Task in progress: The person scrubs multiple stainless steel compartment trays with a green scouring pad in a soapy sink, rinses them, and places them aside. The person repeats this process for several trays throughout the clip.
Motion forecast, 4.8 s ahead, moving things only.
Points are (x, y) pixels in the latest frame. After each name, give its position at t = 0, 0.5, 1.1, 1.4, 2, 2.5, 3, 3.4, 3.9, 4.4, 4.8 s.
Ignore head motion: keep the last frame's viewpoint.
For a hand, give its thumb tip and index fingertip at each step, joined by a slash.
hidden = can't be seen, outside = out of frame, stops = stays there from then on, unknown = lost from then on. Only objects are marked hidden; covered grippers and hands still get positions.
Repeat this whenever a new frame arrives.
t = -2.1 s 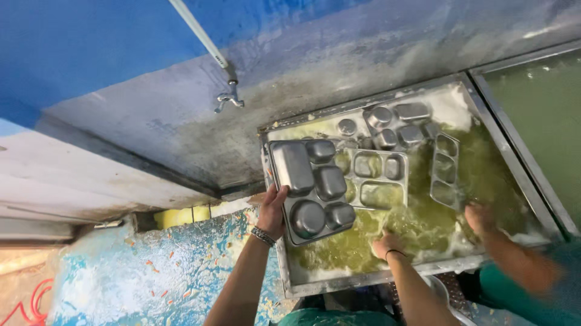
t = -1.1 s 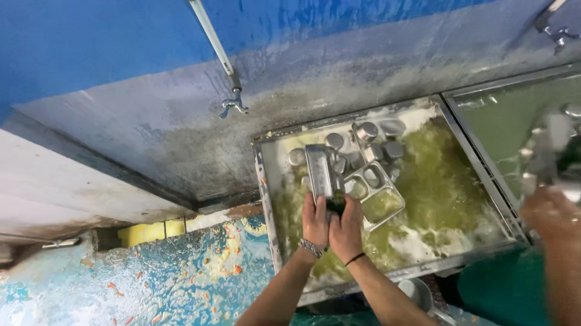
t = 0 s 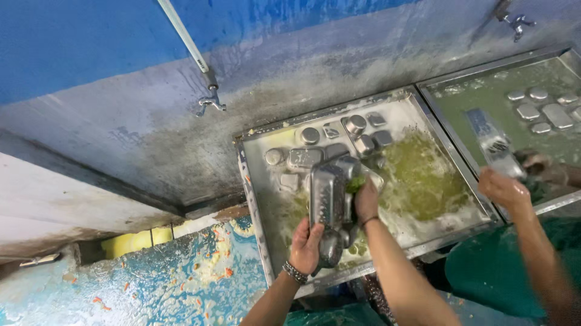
stainless steel compartment tray: (334, 210) (330, 220) (314, 190) (306, 196) (336, 228) (337, 228) (336, 240) (335, 237) (305, 220) (304, 203) (347, 225)
green scouring pad: (356, 184) (353, 196) (330, 255) (369, 244) (354, 229) (311, 235) (323, 209) (343, 198) (338, 230) (319, 243) (302, 191)
left hand: (319, 223)/(323, 222) (303, 215)/(309, 212) (278, 202)/(280, 195) (275, 204)/(275, 194) (313, 228)/(297, 205) (306, 211)/(320, 210) (324, 238)/(322, 220) (304, 230)/(315, 223) (289, 223)/(300, 214) (283, 214)/(284, 200) (316, 219)/(326, 208)
right hand: (361, 168)/(359, 163) (365, 178)/(366, 172) (345, 233)/(331, 236) (381, 218)/(358, 222) (341, 222)/(334, 217) (320, 240)/(318, 221) (329, 211)/(328, 206) (341, 211)/(345, 194) (333, 223)/(328, 218) (320, 252)/(324, 240) (307, 197)/(309, 186)

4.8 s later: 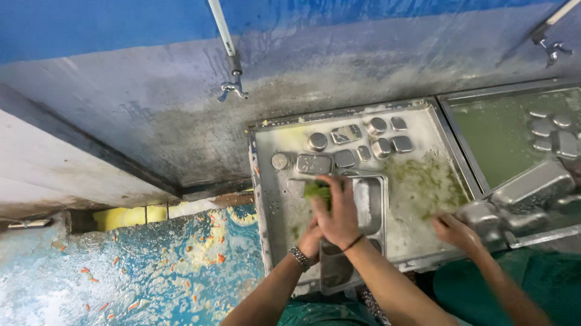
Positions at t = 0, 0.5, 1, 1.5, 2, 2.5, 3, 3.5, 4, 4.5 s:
stainless steel compartment tray: (354, 231) (360, 255) (309, 218) (304, 225) (303, 245) (312, 240) (312, 176) (537, 124) hidden hidden
green scouring pad: (317, 192) (319, 178) (343, 229) (333, 269) (383, 317) (387, 313) (391, 310) (401, 315) (336, 238) outside
stainless steel compartment tray: (368, 191) (368, 191) (368, 191) (368, 191) (368, 191) (368, 191) (368, 191) (368, 191) (368, 191) (400, 199)
left hand: (324, 221)/(334, 211) (332, 239)/(340, 235) (299, 227)/(297, 208) (296, 227)/(276, 214) (304, 238)/(299, 237) (309, 232)/(297, 234) (337, 190)/(307, 157) (439, 169)/(443, 149) (334, 236)/(336, 228) (349, 232)/(369, 217)
right hand: (321, 199)/(324, 187) (313, 178)/(324, 175) (348, 219)/(355, 216) (331, 257)/(333, 259) (524, 203)/(474, 186) (542, 203)/(480, 176) (541, 207)/(489, 176) (407, 274)/(413, 270) (334, 252)/(342, 229) (408, 318)/(405, 318)

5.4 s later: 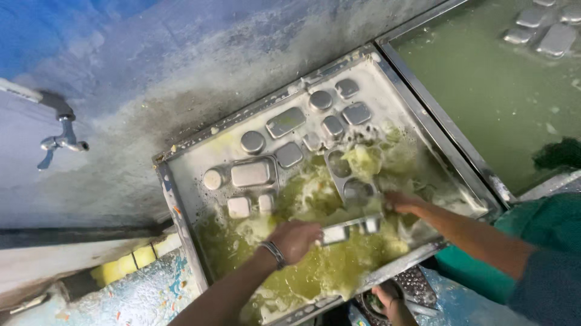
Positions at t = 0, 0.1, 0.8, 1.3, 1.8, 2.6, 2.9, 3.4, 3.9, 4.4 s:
green scouring pad: (377, 297) (374, 302) (249, 263) (272, 237) (274, 240) (310, 231) (266, 234) (272, 295) (258, 296) (289, 290)
stainless steel compartment tray: (342, 231) (317, 223) (280, 229) (293, 271) (288, 258) (300, 255) (305, 254) (288, 248) (276, 238) (266, 237)
left hand: (315, 235)/(314, 242) (300, 227)/(301, 232) (268, 274)/(276, 260) (279, 292)/(279, 277) (271, 287)/(273, 276) (269, 264)/(276, 261) (276, 270)/(284, 268) (252, 260)/(258, 263) (242, 250)/(248, 244) (235, 256)/(242, 253)
right hand: (384, 211)/(384, 193) (391, 201)/(390, 185) (257, 251)/(251, 243) (277, 231)/(271, 227) (285, 235)/(284, 232) (314, 241)/(314, 233) (266, 231)/(253, 227) (258, 293)/(274, 280) (244, 307)/(248, 292) (278, 293)/(280, 279)

